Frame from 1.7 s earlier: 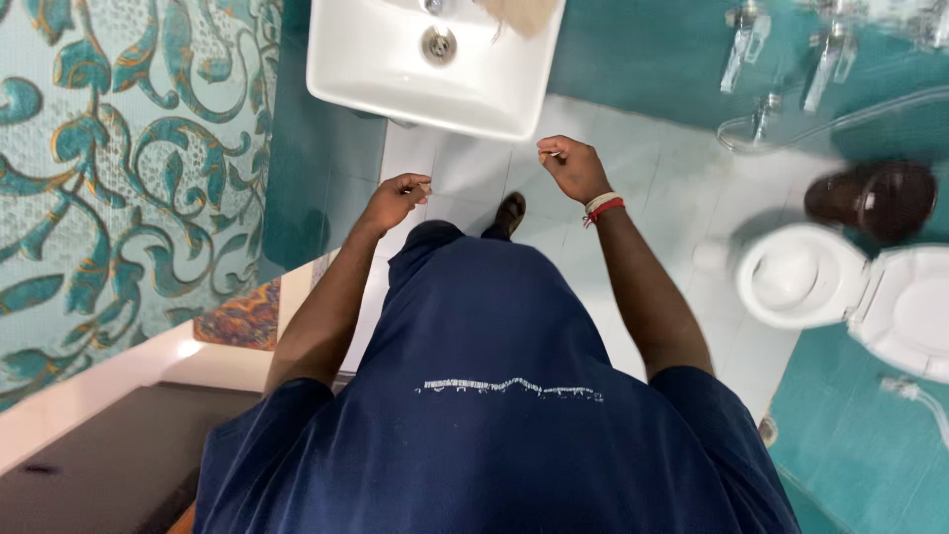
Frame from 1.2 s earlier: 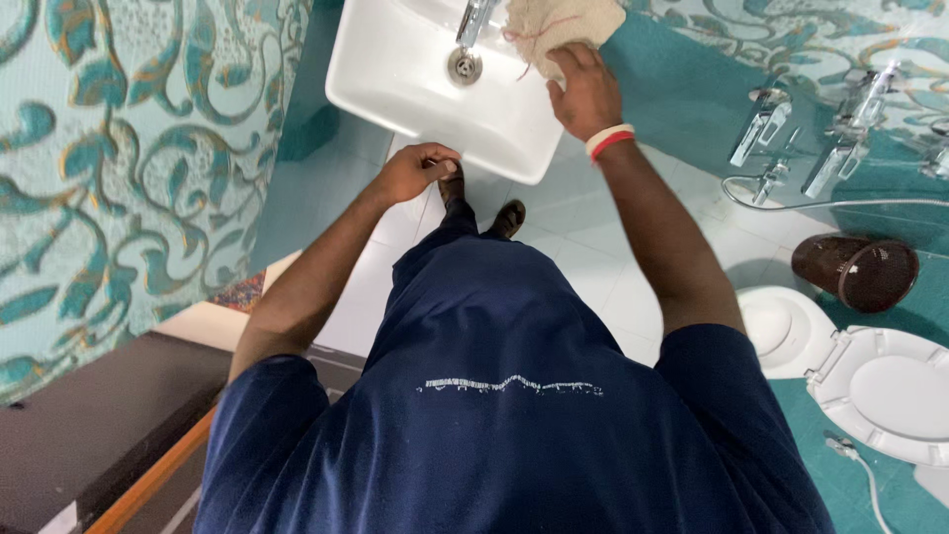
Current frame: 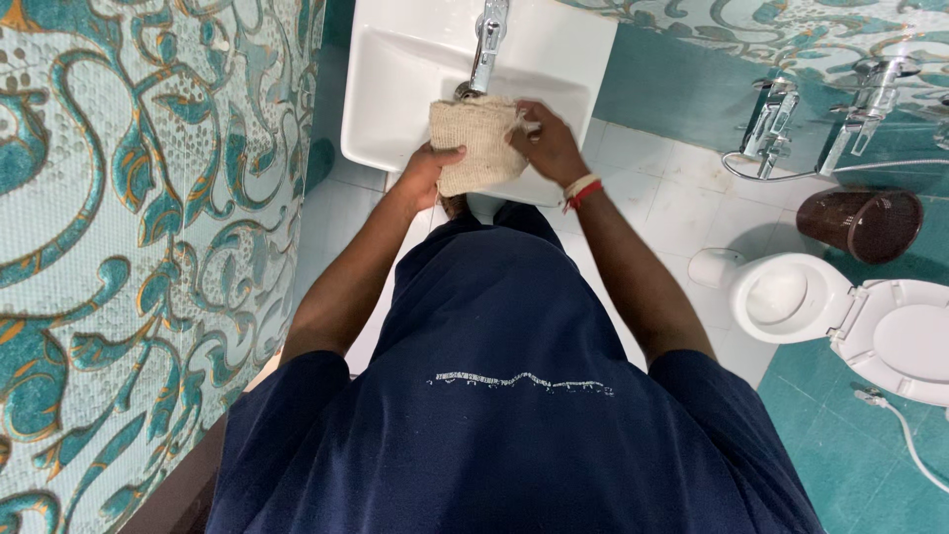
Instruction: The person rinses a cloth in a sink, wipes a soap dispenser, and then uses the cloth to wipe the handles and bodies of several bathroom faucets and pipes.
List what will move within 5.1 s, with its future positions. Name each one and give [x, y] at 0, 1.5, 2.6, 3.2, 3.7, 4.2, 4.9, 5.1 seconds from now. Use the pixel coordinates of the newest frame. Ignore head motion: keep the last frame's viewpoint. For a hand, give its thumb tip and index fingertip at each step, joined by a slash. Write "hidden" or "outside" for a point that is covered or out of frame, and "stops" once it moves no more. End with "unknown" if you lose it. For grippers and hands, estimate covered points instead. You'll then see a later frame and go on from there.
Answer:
beige woven cloth: [477, 144] [463, 125] [457, 132] [458, 130] [469, 141] [450, 137] [455, 142] [453, 146]
left hand: [462, 149]/[468, 137] [448, 116]/[469, 123] [454, 90]/[456, 72] [442, 107]/[453, 106] [474, 126]/[471, 112] [445, 139]/[456, 135] [449, 113]/[459, 115] [448, 117]/[459, 104]
right hand: [507, 131]/[514, 105] [457, 128]/[464, 92] [459, 112]/[454, 110] [443, 110]/[459, 87] [479, 116]/[473, 103] [441, 180]/[449, 111] [460, 129]/[454, 116] [449, 136]/[448, 126]

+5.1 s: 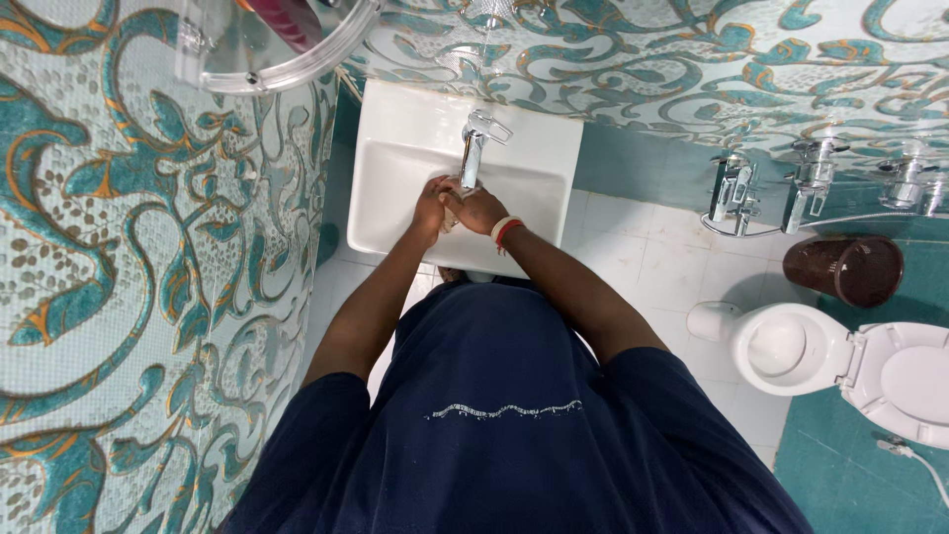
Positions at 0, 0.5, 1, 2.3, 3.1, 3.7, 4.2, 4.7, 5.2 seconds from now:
beige woven cloth: [449, 208] [439, 227] [459, 225] [465, 214] [487, 224] [478, 242] [486, 221] stops
chrome sink faucet lever: [491, 128] [491, 128] [477, 129] [474, 139] stops
left hand: [444, 182]/[453, 170] [438, 162]/[433, 126] [498, 148]/[487, 144] [470, 225]/[474, 201] [476, 233]/[476, 220] [490, 243]/[493, 240] [480, 236]/[474, 228] [474, 226]/[477, 204] [492, 246]/[478, 244]
right hand: [445, 200]/[443, 191] [429, 196]/[428, 179] [445, 194]/[448, 178] [511, 214]/[476, 191] [495, 241]/[494, 235] [488, 225]/[475, 206] [494, 221]/[493, 215] [496, 241]/[490, 216] [496, 222]/[490, 208]

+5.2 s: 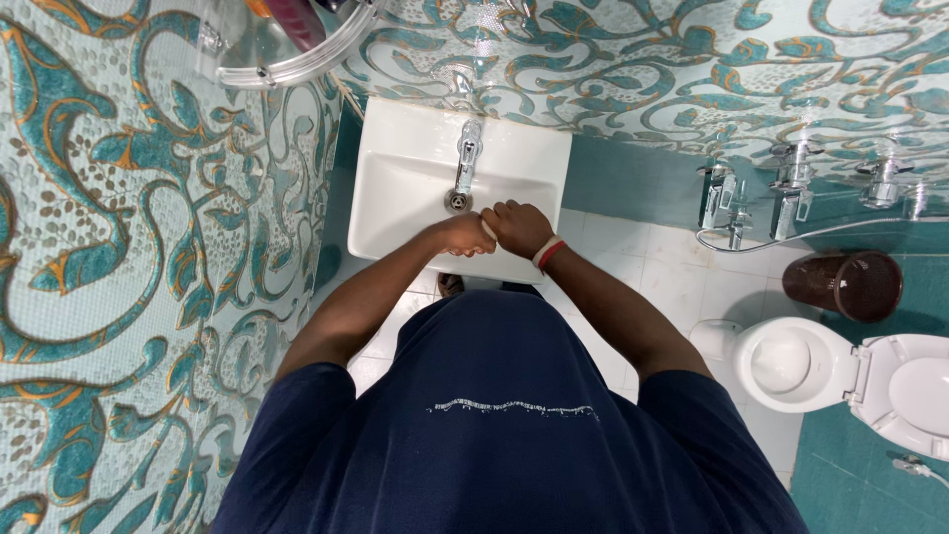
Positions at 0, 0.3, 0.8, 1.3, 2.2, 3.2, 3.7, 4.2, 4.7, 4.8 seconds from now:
beige woven cloth: [486, 228] [486, 229] [490, 218] [487, 232] [466, 232] outside outside outside [459, 189] [470, 205]
clear soap dispenser with orange pump: [257, 7] [257, 7] [257, 7] [257, 7] [257, 7] [257, 7] outside outside [473, 104] [482, 128]
left hand: [489, 252]/[476, 250] [479, 237]/[477, 229] [467, 227]/[471, 208] [485, 253]/[476, 245] [477, 254]/[464, 215] outside outside outside [458, 190]/[482, 134] [469, 200]/[489, 154]
right hand: [494, 229]/[488, 216] [497, 238]/[494, 232] [491, 238]/[488, 201] [494, 236]/[489, 219] [474, 254]/[466, 212] outside outside outside [431, 61]/outside [452, 129]/[430, 21]

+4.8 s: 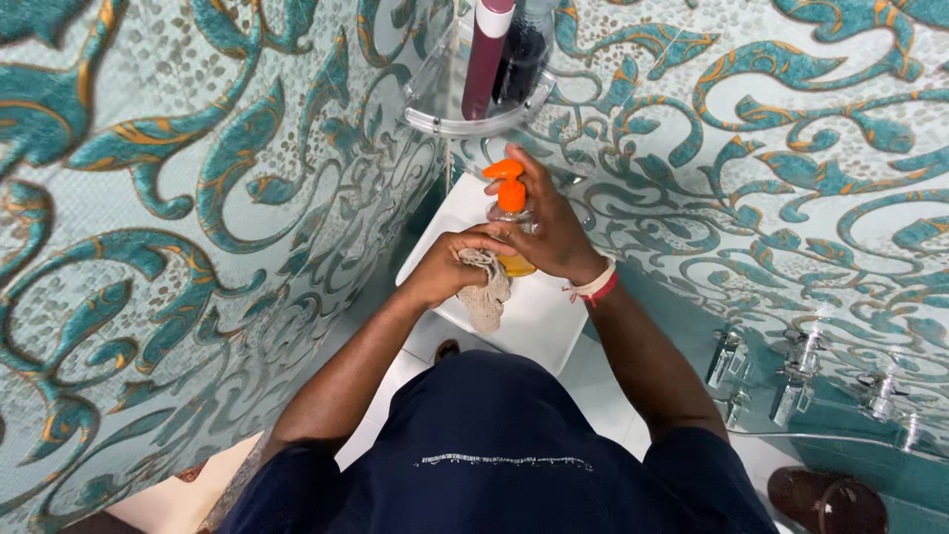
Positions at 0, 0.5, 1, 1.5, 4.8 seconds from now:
beige woven cloth: [482, 288] [480, 261] [486, 247] [488, 241] [416, 170]
clear soap dispenser with orange pump: [512, 230] [528, 297] [537, 279] [537, 265] [402, 74]
left hand: [483, 283]/[512, 253] [467, 262]/[473, 211] [482, 257]/[485, 244] [473, 246]/[480, 242] [425, 172]/[421, 139]
right hand: [493, 226]/[506, 148] [503, 281]/[502, 231] [519, 253]/[531, 207] [520, 258]/[521, 225] [427, 98]/[425, 80]

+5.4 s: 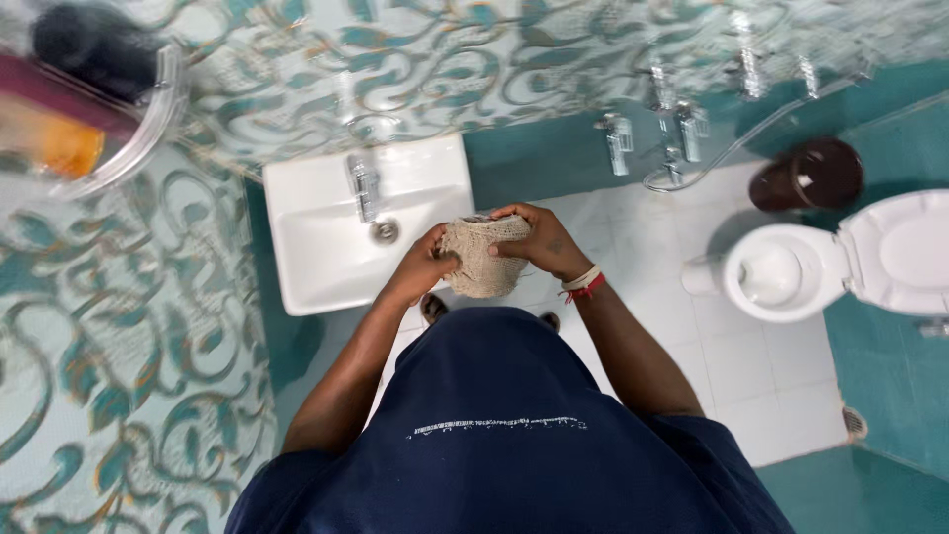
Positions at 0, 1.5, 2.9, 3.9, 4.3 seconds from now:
beige woven cloth: [483, 254] [767, 101] [752, 99] [750, 107] [746, 109]
left hand: [458, 260]/[461, 228] [676, 191]/[687, 172] [728, 156]/[737, 112] [716, 169]/[735, 123] [720, 166]/[735, 122]
right hand: [491, 254]/[492, 226] [727, 157]/[750, 128] [746, 147]/[753, 106] [745, 164]/[754, 123] [754, 157]/[748, 120]

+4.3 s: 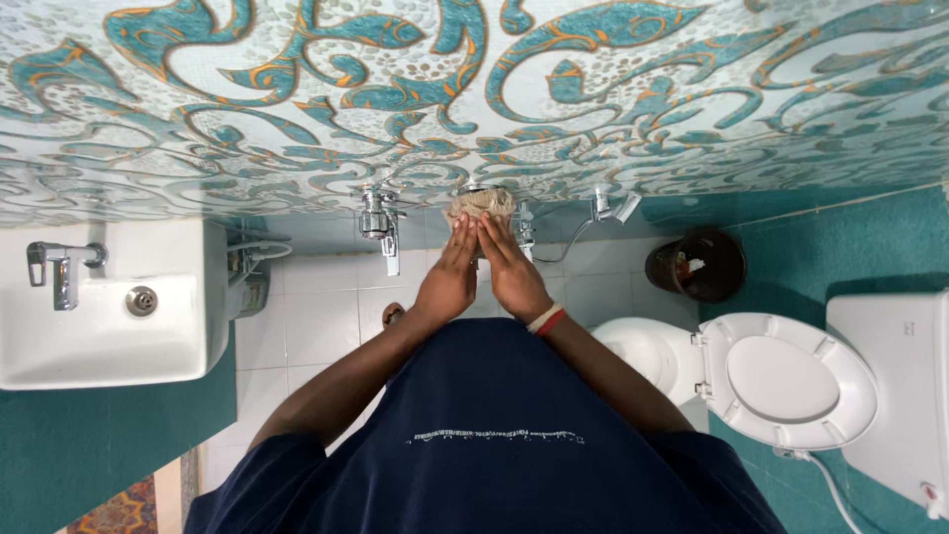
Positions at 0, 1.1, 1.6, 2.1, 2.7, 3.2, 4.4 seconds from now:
left hand: [468, 260]/[470, 219] [468, 263]/[479, 227] [467, 251]/[472, 213] [469, 263]/[472, 221] [477, 256]/[480, 210] [472, 254]/[484, 214] [473, 245]/[493, 209]

